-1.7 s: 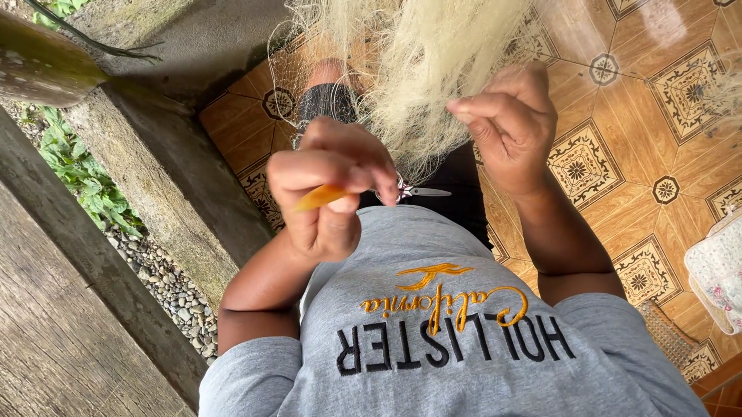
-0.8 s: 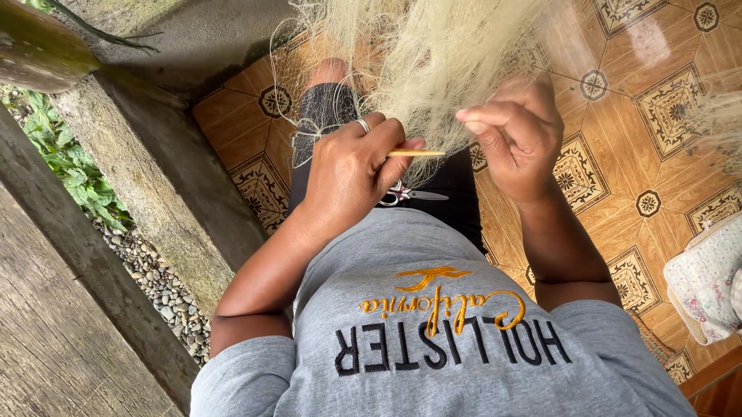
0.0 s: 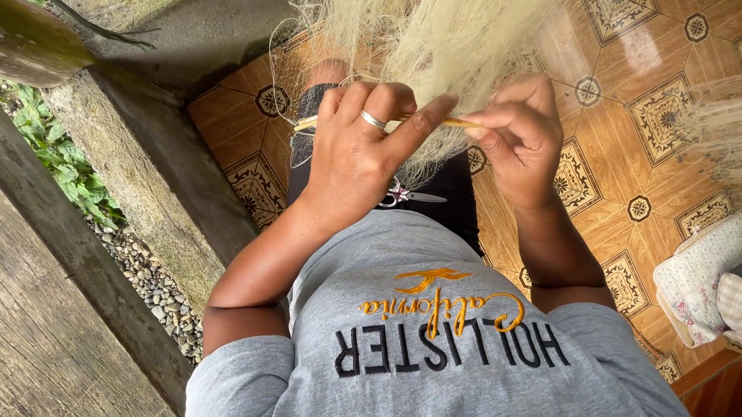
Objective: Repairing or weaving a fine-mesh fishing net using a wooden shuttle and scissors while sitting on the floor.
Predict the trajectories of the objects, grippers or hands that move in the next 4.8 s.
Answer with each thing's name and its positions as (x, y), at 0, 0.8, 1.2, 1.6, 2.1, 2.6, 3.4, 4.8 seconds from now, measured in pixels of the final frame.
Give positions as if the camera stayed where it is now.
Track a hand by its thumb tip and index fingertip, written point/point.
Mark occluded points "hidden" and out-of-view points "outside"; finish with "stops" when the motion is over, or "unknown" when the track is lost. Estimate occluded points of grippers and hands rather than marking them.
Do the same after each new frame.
orange wooden netting shuttle: (391, 118) (416, 130) (447, 143) (511, 217) (472, 235) (443, 182) (448, 189) (459, 143)
pale fine-mesh fishing net: (446, 56) (445, 54) (447, 53) (437, 64) (435, 66) (437, 67) (443, 63) (463, 42)
left hand: (423, 129)/(449, 93) (439, 138)/(464, 114) (469, 156)/(493, 133) (532, 269)/(526, 282) (474, 244)/(486, 244) (453, 178)/(444, 158) (458, 180)/(453, 162) (476, 146)/(478, 132)
right hand: (468, 123)/(471, 123) (460, 140)/(464, 127) (452, 143)/(458, 147) (459, 133)/(456, 137) (464, 138)/(455, 135) (466, 140)/(458, 139) (475, 138)/(460, 136) (454, 135)/(460, 134)

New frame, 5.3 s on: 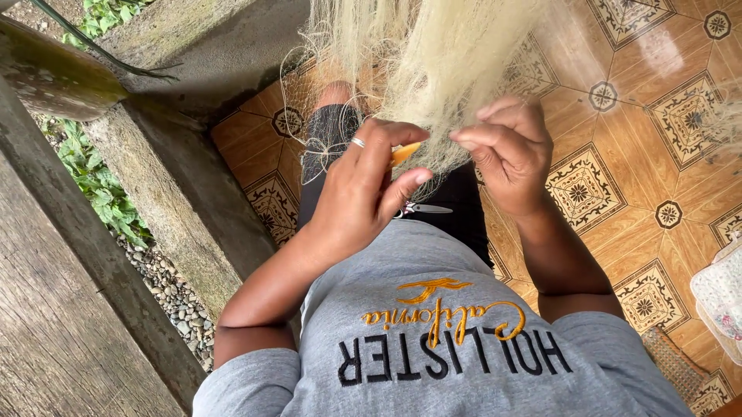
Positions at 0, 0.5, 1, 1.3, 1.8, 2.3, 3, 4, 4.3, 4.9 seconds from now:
orange wooden netting shuttle: (395, 156) (355, 171) (339, 138) (357, 164) (375, 195) (370, 202) (344, 155) (384, 153) (371, 155) (384, 165)
pale fine-mesh fishing net: (450, 64) (444, 67) (456, 62) (446, 67) (433, 71) (434, 72) (441, 70) (440, 66) (438, 67) (435, 71)
left hand: (430, 173)/(417, 135) (438, 172)/(402, 171) (427, 113)/(404, 132) (436, 152)/(408, 167) (458, 193)/(432, 196) (453, 203)/(428, 203) (435, 142)/(421, 152) (464, 162)/(460, 143) (453, 157)/(451, 145) (453, 171)/(455, 167)
right hand: (462, 137)/(460, 137) (465, 143)/(457, 142) (468, 136)/(453, 141) (475, 140)/(458, 145) (474, 149)/(463, 151) (482, 150)/(472, 149) (483, 151)/(470, 146) (468, 151)/(453, 123) (474, 149)/(459, 126) (476, 142)/(465, 145)

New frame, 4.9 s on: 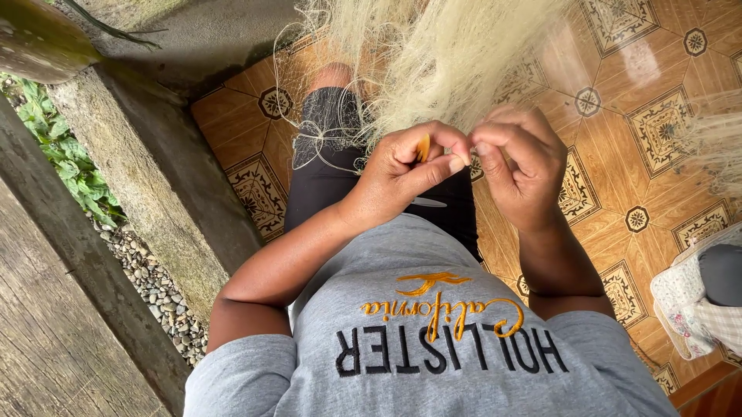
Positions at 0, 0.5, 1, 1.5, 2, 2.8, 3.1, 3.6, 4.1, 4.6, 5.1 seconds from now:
orange wooden netting shuttle: (421, 152) (407, 156) (412, 175) (405, 141) (406, 109) (423, 170) stops
small white-handled scissors: (417, 200) (417, 200) (417, 200) (417, 200) (417, 200) (392, 201) (388, 215) (431, 220) (465, 202) (468, 192) (475, 179)
pale fine-mesh fishing net: (446, 60) (445, 63) (446, 62) (451, 72) (441, 93) (446, 78) (443, 75) (446, 80) (447, 64) (453, 55) (457, 56)
left hand: (460, 165)/(462, 160) (451, 163)/(453, 155) (448, 157)/(451, 157) (426, 145)/(442, 134) (387, 143)/(378, 128) (371, 217)/(380, 190) (361, 242)/(381, 209) (396, 252)/(399, 228) (441, 219)/(435, 188) (438, 214)/(435, 185) (441, 203)/(436, 182)
right hand: (483, 136)/(471, 139) (478, 128)/(467, 131) (473, 143)/(461, 147) (474, 147)/(481, 143) (478, 129)/(488, 128) (508, 131)/(516, 126) (512, 139)/(519, 130) (515, 139)/(524, 128) (506, 146)/(517, 138) (500, 156)/(507, 144) (501, 164)/(507, 148)

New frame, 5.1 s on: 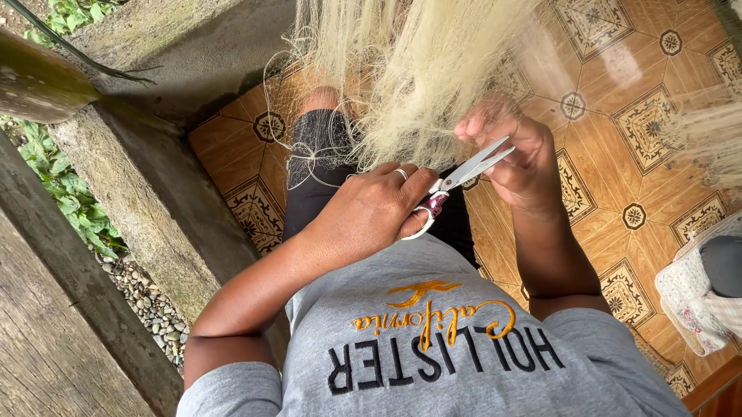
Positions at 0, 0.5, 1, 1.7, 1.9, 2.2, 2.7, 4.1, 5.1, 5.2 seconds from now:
orange wooden netting shuttle: (393, 184) (393, 184) (393, 184) (393, 184) (393, 184) (399, 168) (394, 167) (481, 208) (379, 162) (365, 161)
small white-handled scissors: (442, 189) (444, 187) (443, 186) (405, 220) (402, 215) (401, 204) stops
pale fine-mesh fishing net: (431, 72) (432, 73) (431, 74) (420, 97) (419, 101) (421, 104) (420, 100) stops
left hand: (425, 212)/(419, 192) (426, 208)/(423, 191) (423, 208)/(423, 188) (388, 216)/(395, 210) (390, 212)/(389, 213) (387, 184)/(389, 183) (382, 188)/(380, 178) (415, 239)/(402, 267) (339, 184)/(344, 211) (330, 178)/(336, 205)
right hand: (482, 171)/(487, 155) (487, 173)/(491, 157) (486, 171)/(493, 157) (482, 138)/(492, 132) (479, 137)/(490, 129) (481, 137)/(492, 131) (484, 137)/(494, 127) (492, 88)/(491, 95) (490, 135)/(494, 120) (493, 139)/(502, 136)

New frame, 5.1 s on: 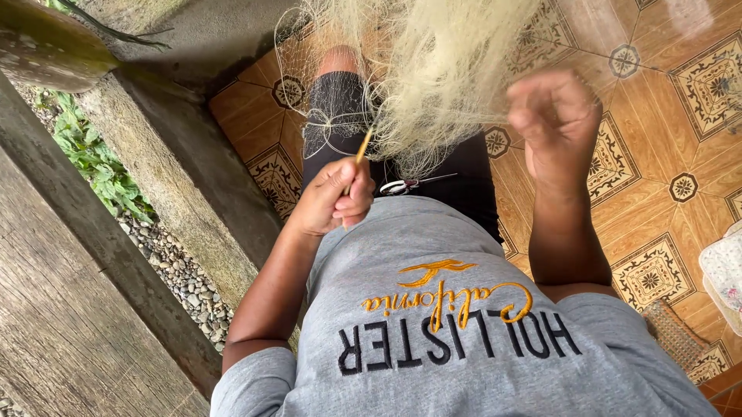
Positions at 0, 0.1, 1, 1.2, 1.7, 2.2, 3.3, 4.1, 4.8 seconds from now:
orange wooden netting shuttle: (356, 162) (346, 158) (391, 187) (380, 167) (322, 114) (376, 160) (361, 107) (354, 95) (339, 81)
pale fine-mesh fishing net: (438, 67) (438, 67) (430, 66) (434, 65) (463, 76) (457, 69) (454, 59) (450, 61) (451, 65)
left hand: (349, 165)/(354, 194) (338, 159)/(346, 187) (398, 188)/(388, 213) (386, 169)/(385, 195) (316, 121)/(328, 150) (383, 168)/(392, 177) (386, 96)/(386, 101) (393, 91)/(386, 93) (362, 60)/(372, 65)
right hand: (513, 111)/(519, 94) (517, 115)/(528, 112) (536, 103)/(550, 92) (531, 128)/(595, 95) (515, 104)/(530, 97) (461, 74)/(525, 49) (436, 148)/(480, 99) (501, 119)/(515, 97) (520, 98)/(523, 95)

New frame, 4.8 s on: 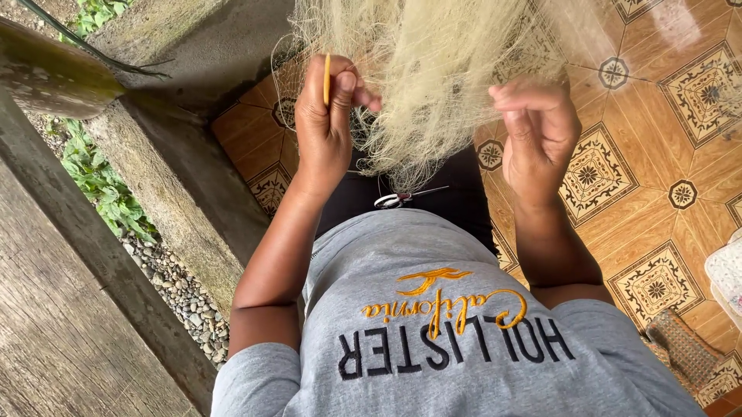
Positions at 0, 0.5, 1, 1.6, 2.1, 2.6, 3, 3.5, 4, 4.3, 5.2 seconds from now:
orange wooden netting shuttle: (327, 95) (355, 155) (314, 79) (308, 89) (288, 111) (283, 103) (297, 99) (289, 102) (290, 101) (289, 102) (272, 164)
pale fine-mesh fishing net: (435, 75) (437, 72) (428, 75) (422, 81) (403, 85) (393, 88) (391, 90) (392, 88) (390, 87) (392, 87) (399, 93)
left hand: (349, 74)/(359, 78) (388, 161)/(399, 171) (338, 68)/(348, 74) (332, 81)/(343, 82) (310, 98)/(320, 98) (304, 90)/(317, 91) (316, 91)/(329, 92) (307, 91)/(322, 93) (307, 89)/(323, 93) (308, 90)/(324, 93) (288, 162)/(328, 156)
right hand: (504, 104)/(506, 101) (557, 138)/(558, 143) (508, 118)/(503, 120) (473, 124)/(479, 119) (441, 119)/(436, 94) (423, 128)/(419, 113) (430, 131)/(426, 112) (427, 118)/(433, 87) (429, 124)/(425, 122) (425, 123)/(435, 112) (457, 108)/(488, 94)

